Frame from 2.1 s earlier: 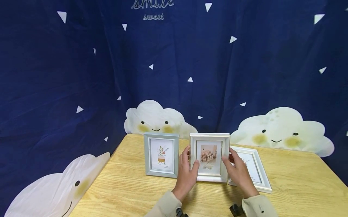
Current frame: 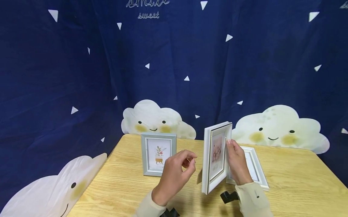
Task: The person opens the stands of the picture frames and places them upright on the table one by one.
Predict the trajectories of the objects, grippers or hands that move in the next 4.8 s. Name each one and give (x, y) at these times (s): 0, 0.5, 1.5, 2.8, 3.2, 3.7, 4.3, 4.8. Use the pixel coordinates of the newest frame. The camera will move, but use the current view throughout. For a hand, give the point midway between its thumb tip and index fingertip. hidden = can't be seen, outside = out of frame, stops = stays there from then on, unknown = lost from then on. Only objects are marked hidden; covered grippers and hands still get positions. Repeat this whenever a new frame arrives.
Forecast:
white picture frame with pink flower photo: (217, 157) (215, 158) (214, 160) (207, 157) (205, 160) (205, 160) (203, 161) (202, 162)
left hand: (196, 159) (198, 174) (185, 158) (193, 153) (191, 155) (191, 156) (189, 156) (186, 155)
right hand: (227, 139) (225, 140) (223, 141) (220, 141) (217, 143) (218, 144) stops

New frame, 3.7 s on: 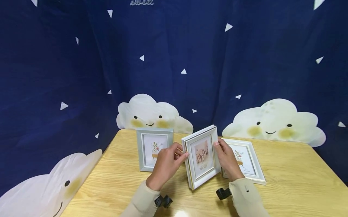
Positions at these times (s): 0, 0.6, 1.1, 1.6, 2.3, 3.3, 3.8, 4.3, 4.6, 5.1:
left hand: (188, 153) (186, 153) (184, 152) (182, 147) (185, 149) (186, 148) (188, 146) (192, 148) stops

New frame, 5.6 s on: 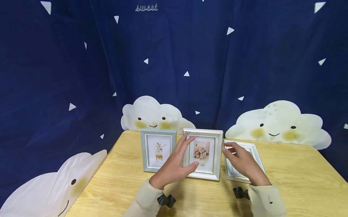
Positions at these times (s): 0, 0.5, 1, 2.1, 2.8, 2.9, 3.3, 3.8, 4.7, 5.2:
white picture frame with potted plant drawing: (245, 162) (245, 162) (245, 162) (245, 162) (246, 160) (247, 159) (249, 158) (252, 159) (256, 159) (258, 160)
left hand: (198, 150) (241, 154) (249, 145) (235, 148) (237, 146) (237, 146) (244, 150) (250, 157) (251, 165) (250, 164)
right hand: (224, 146) (247, 146) (257, 148) (254, 151) (263, 148) (265, 148) (270, 148) (271, 148) (278, 149) (283, 153)

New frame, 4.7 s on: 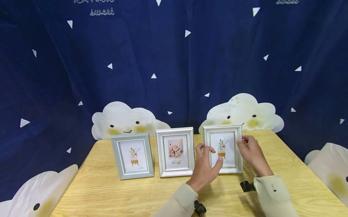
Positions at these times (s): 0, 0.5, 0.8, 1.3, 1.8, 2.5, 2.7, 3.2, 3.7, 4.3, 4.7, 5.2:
white picture frame with potted plant drawing: (223, 149) (225, 150) (226, 151) (226, 151) (226, 151) (230, 141) (231, 139) (231, 138) (233, 138) (237, 143) stops
left hand: (219, 155) (218, 155) (213, 149) (213, 152) (213, 152) (214, 142) (214, 140) (215, 139) (222, 142) (231, 148) (224, 150) (223, 161)
right hand: (241, 138) (245, 141) (245, 141) (242, 148) (242, 147) (244, 133) (244, 130) (244, 127) (243, 126) (242, 130) (247, 129) (245, 129)

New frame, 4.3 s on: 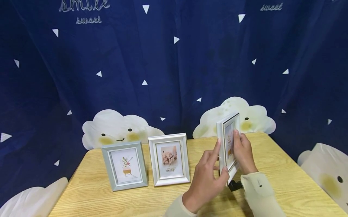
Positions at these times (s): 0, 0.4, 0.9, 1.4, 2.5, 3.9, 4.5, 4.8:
white picture frame with potted plant drawing: (229, 148) (233, 147) (231, 147) (230, 148) (227, 154) (220, 162) stops
left hand: (224, 154) (217, 156) (217, 166) (203, 156) (203, 156) (205, 167) (204, 164) (199, 154)
right hand: (235, 134) (239, 133) (238, 132) (237, 133) (233, 134) (227, 142) (230, 140) (233, 138)

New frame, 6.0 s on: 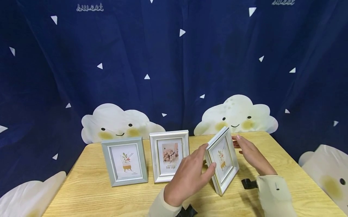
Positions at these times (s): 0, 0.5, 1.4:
left hand: (212, 152) (209, 149) (207, 144)

